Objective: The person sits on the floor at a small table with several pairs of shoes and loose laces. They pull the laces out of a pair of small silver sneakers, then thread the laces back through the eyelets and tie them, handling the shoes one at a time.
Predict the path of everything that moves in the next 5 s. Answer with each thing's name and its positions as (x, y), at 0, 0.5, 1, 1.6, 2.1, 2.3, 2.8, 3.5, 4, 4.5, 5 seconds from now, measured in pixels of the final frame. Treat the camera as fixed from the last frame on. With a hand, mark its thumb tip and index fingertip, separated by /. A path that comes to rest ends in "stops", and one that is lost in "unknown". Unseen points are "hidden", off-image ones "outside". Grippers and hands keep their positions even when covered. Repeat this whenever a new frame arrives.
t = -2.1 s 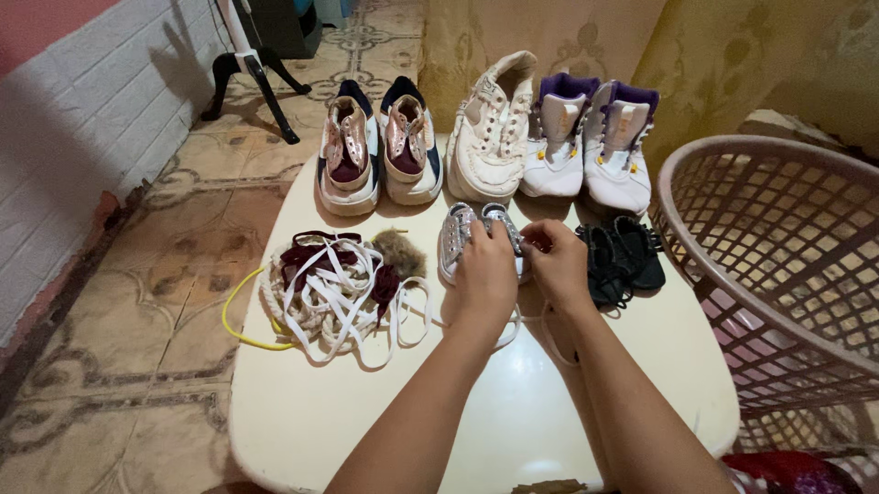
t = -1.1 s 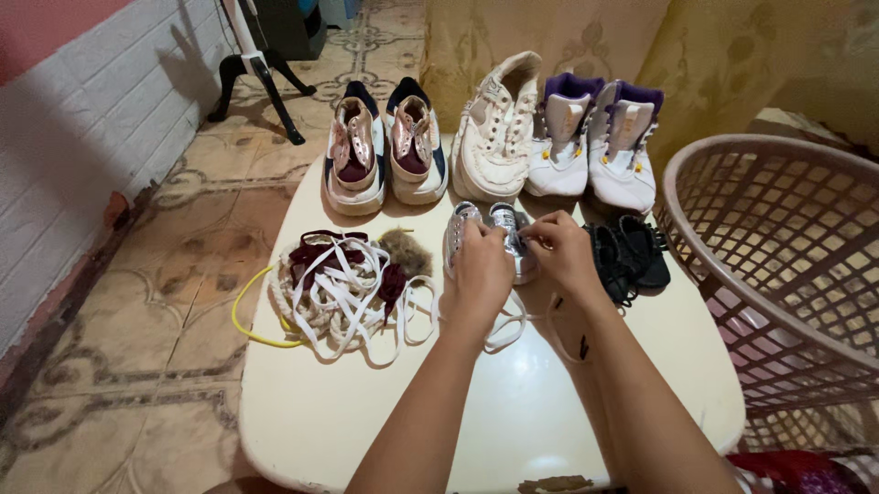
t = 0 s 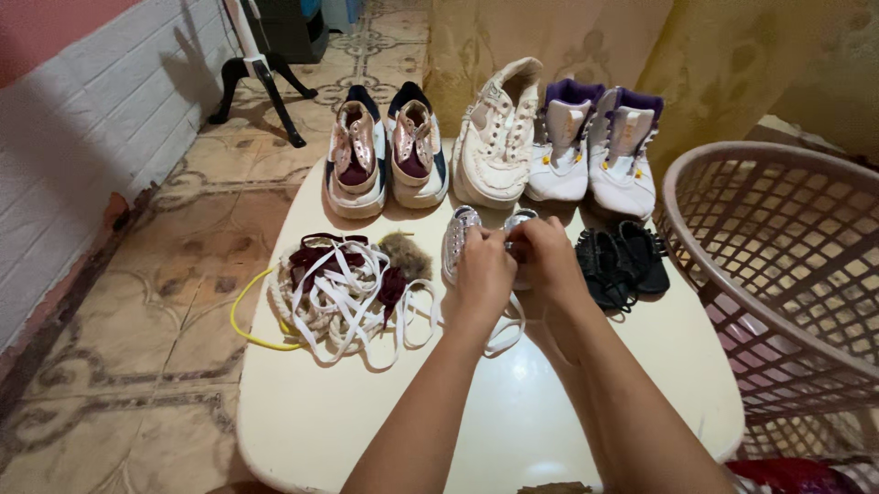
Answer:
white shoelace: (510, 247) (511, 239) (514, 252) (545, 245) (612, 179) (613, 203) (549, 262) (521, 253) (527, 248) (517, 253) (516, 246)
left hand: (501, 251)/(506, 234) (505, 262)/(512, 236) (512, 289)/(516, 251) (542, 281)/(528, 234) (531, 289)/(521, 232) (533, 291)/(524, 233) (507, 268)/(493, 269) (515, 288)/(506, 292) (517, 278)/(500, 278) (508, 261)/(495, 253) (502, 253)/(500, 242)
right hand: (513, 256)/(513, 238) (516, 260)/(516, 246) (527, 259)/(528, 243) (555, 232)/(547, 229) (719, 95)/(714, 101) (667, 146)/(666, 149) (559, 226)/(570, 216) (530, 241)/(530, 256) (547, 225)/(545, 229) (554, 261)/(549, 242) (535, 254)/(537, 253)

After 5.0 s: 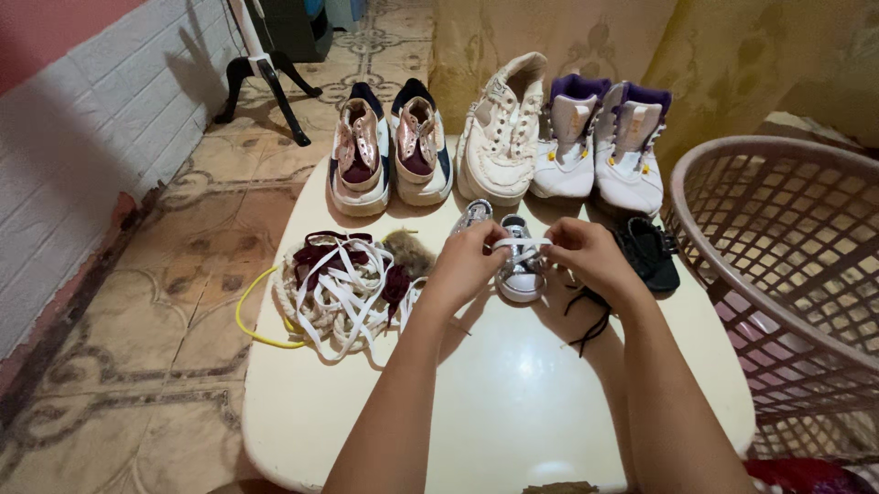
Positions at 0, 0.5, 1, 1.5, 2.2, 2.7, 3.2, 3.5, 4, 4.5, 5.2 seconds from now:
small silver sneaker: (518, 261) (518, 261) (518, 261) (518, 261) (522, 257) (524, 252) (533, 236) (533, 236) (533, 236) (529, 250) (537, 251)
white shoelace: (522, 243) (523, 245) (524, 241) (536, 245) (534, 257) (583, 240) (562, 248) (565, 242) (564, 234) (598, 222) (615, 228)
left hand: (508, 250)/(505, 239) (503, 250)/(504, 234) (506, 246)/(499, 236) (515, 245)/(511, 239) (529, 308)/(513, 221) (523, 297)/(517, 230) (582, 255)/(576, 224) (550, 247)/(555, 258) (548, 235)/(551, 232) (540, 290)/(520, 218) (535, 279)/(516, 233)
right hand: (541, 251)/(543, 250) (543, 247)/(547, 244) (545, 237)/(549, 235) (562, 242)/(547, 232) (534, 254)/(541, 268) (649, 220)/(636, 221) (580, 243)/(577, 241) (585, 236)/(583, 234) (581, 245)/(577, 230) (667, 202)/(660, 203) (709, 203)/(703, 209)

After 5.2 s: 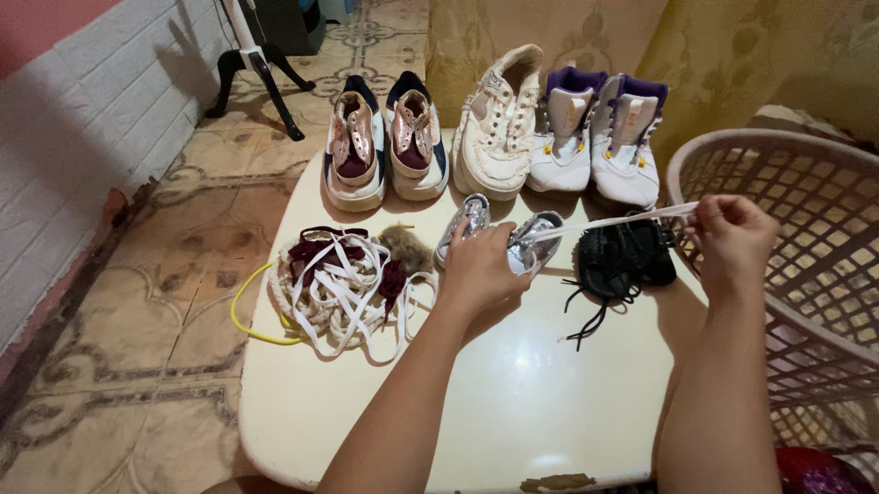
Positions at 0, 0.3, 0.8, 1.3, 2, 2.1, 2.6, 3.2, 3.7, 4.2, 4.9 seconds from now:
small silver sneaker: (534, 244) (537, 256) (538, 256) (541, 254) (539, 252) (539, 255) (547, 275) (536, 275) stops
white shoelace: (611, 221) (599, 212) (558, 158) (590, 156) (629, 126) (624, 128) (626, 145) (583, 260) (544, 272) (578, 258) (615, 244)
left hand: (532, 273)/(513, 226) (523, 290)/(517, 233) (523, 290)/(515, 231) (522, 290)/(516, 232) (530, 291)/(518, 227) (537, 298)/(525, 234) (564, 270)/(557, 244) (507, 219)/(518, 238) (509, 237)/(501, 203) (534, 253)/(532, 239) (519, 247)/(511, 236)
right hand: (705, 195)/(699, 202) (680, 148)/(683, 157) (593, 37)/(591, 42) (668, 43)/(653, 45) outside/(726, 5) outside/(721, 4) (722, 7)/(713, 23) (703, 135)/(698, 140) (557, 278)/(563, 264) (624, 252)/(616, 237) (711, 219)/(707, 208)

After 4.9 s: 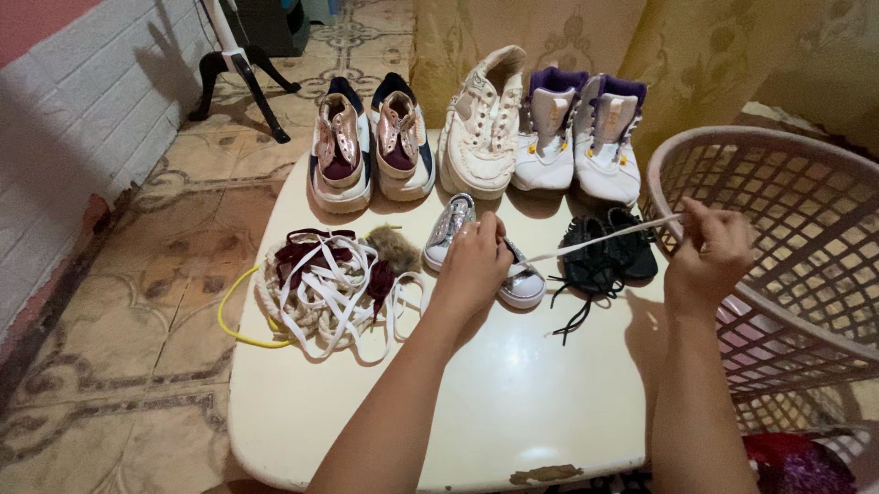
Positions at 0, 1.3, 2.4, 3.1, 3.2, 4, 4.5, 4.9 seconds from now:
white shoelace: (597, 240) (566, 215) (550, 254) (532, 258) (532, 259) (537, 255) (538, 249) (525, 256)
left hand: (504, 245)/(496, 234) (520, 238)/(521, 237) (506, 252)/(512, 246) (512, 257)/(512, 248) (515, 260)/(512, 250) (518, 254)/(513, 253) (481, 221)/(474, 220) (465, 212)/(463, 219)
right hand: (687, 214)/(684, 204) (631, 196)/(633, 183) (549, 233)/(548, 230) (533, 243)/(536, 241) (533, 243)/(534, 242) (544, 243)/(532, 240) (571, 214)/(555, 215) (565, 231)/(555, 218)

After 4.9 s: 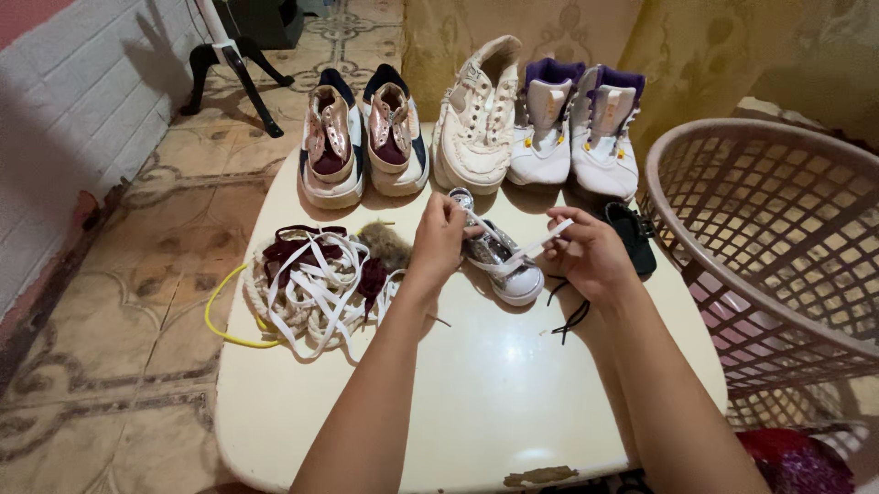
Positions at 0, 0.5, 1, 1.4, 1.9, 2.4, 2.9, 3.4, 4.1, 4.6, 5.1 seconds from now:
white shoelace: (522, 252) (511, 249) (472, 234) (519, 254) (526, 247) (518, 257) (518, 255) (507, 258) (498, 262) (499, 262) (494, 255)
left hand: (461, 208)/(459, 214) (472, 212)/(463, 213) (397, 193)/(389, 196) (499, 241)/(494, 237) (516, 260)/(509, 255) (499, 234)/(492, 224) (496, 233)/(491, 226) (484, 208)/(473, 207) (474, 225)/(474, 206) (488, 269)/(483, 261) (477, 251)/(474, 249)
right hand: (562, 226)/(552, 213) (509, 246)/(513, 231) (514, 245)/(514, 239) (540, 245)/(536, 242) (535, 247)/(531, 237) (537, 245)/(532, 230) (540, 237)/(534, 220) (524, 227)/(517, 241) (526, 256)/(513, 248) (530, 266)/(509, 258) (533, 269)/(510, 257)

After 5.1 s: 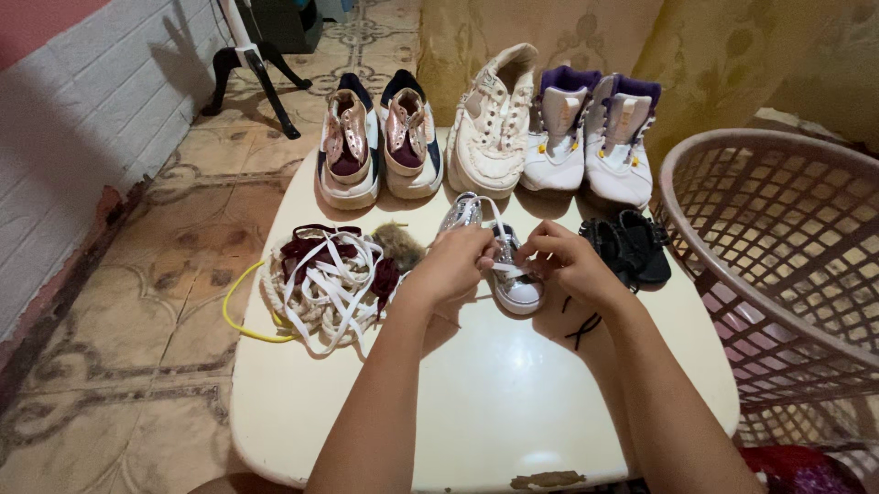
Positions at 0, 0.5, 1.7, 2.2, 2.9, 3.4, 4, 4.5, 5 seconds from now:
white shoelace: (505, 261) (503, 244) (498, 228) (490, 247) (509, 256) (506, 256) stops
left hand: (489, 256)/(486, 254) (493, 253)/(489, 243) (458, 214)/(459, 204) (488, 213)/(503, 217) (471, 221)/(480, 190) (496, 239)/(493, 238) (491, 260)/(484, 259) (492, 255)/(489, 255) (493, 255)/(496, 214)
right hand: (543, 276)/(521, 263) (533, 264)/(519, 254) (550, 242)/(538, 248) (521, 239)/(510, 226) (548, 224)/(538, 219) (519, 235)/(521, 240) (507, 252)/(511, 258) (510, 254)/(508, 245) (513, 258)/(515, 246)

